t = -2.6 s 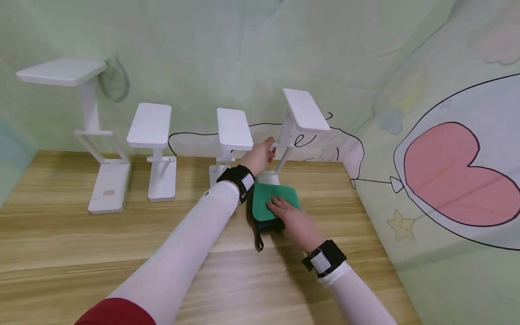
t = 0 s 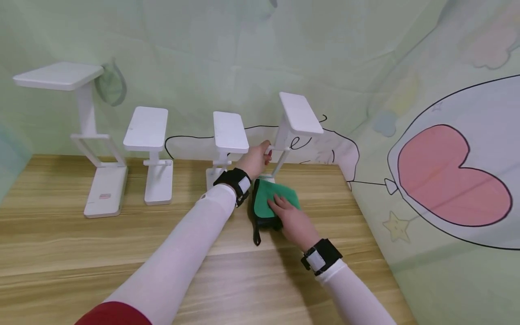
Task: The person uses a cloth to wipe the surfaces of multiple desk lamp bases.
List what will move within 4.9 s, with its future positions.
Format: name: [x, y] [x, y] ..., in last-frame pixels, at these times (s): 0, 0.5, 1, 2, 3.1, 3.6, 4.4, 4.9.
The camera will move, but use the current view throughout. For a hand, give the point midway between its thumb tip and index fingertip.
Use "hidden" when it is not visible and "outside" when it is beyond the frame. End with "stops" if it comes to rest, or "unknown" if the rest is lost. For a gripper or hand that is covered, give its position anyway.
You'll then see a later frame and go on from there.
green folded cloth: [274, 202] [265, 212] [264, 194] [261, 212] [275, 213] [260, 205] [275, 209] [261, 203]
right hand: [283, 210] [276, 218] [271, 201] [270, 218] [287, 220] [271, 211] [286, 217] [271, 208]

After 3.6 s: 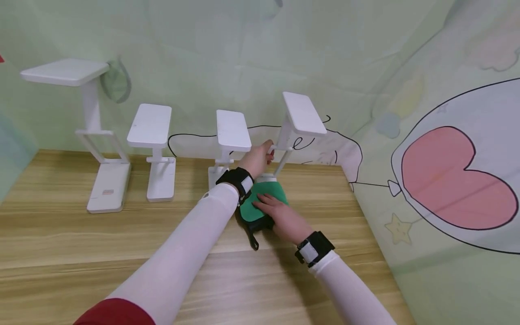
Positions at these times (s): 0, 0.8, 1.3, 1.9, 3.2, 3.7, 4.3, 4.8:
green folded cloth: [262, 204] [276, 208] [263, 203] [275, 198] [274, 199] [266, 214] [270, 195] [271, 215]
right hand: [272, 210] [287, 217] [272, 208] [283, 208] [283, 206] [276, 220] [279, 204] [281, 222]

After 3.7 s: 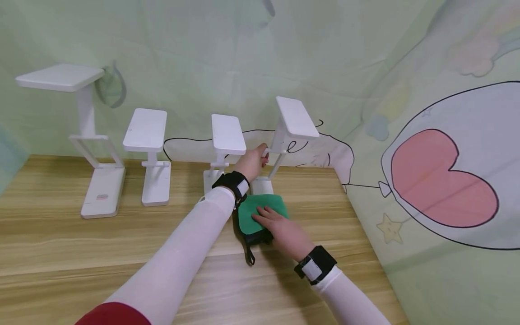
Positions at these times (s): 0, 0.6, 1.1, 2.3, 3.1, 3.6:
green folded cloth: [262, 216] [264, 197] [266, 217] [263, 209] [269, 203] hidden
right hand: [271, 222] [274, 205] [276, 223] [275, 215] [280, 210] unknown

